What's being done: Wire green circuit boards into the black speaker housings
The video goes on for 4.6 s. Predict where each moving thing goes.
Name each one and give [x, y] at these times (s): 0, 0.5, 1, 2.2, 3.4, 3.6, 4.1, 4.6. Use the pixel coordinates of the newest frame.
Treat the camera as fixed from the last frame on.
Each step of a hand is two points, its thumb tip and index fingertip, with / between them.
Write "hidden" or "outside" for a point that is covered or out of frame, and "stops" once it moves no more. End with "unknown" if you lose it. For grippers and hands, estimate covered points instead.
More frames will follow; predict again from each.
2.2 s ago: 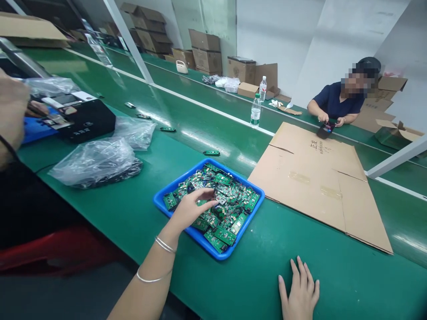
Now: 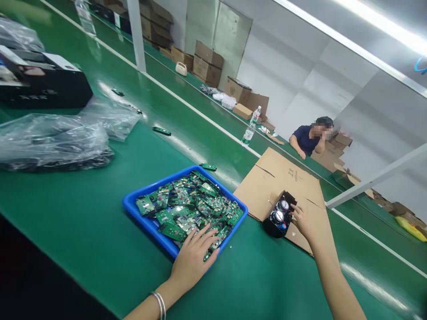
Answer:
black speaker housing: [280, 214] [281, 268] [290, 310] [300, 313] stops
green circuit board: [208, 167] [214, 170] [228, 169] [256, 262] [265, 259] [263, 259] [264, 261] [266, 273]
left hand: [218, 250]/[220, 241] [215, 176]/[216, 173] [235, 172]/[233, 170] [257, 261]/[250, 245] [255, 269]/[258, 254] [255, 269]/[257, 252] [257, 274]/[259, 260] [257, 289]/[257, 276]
right hand: [296, 217]/[290, 215] [284, 281]/[283, 284] [293, 318]/[288, 314] [270, 274]/[261, 275] [266, 265]/[259, 271] [268, 266]/[261, 270] [268, 271]/[260, 273] [269, 280]/[260, 283]

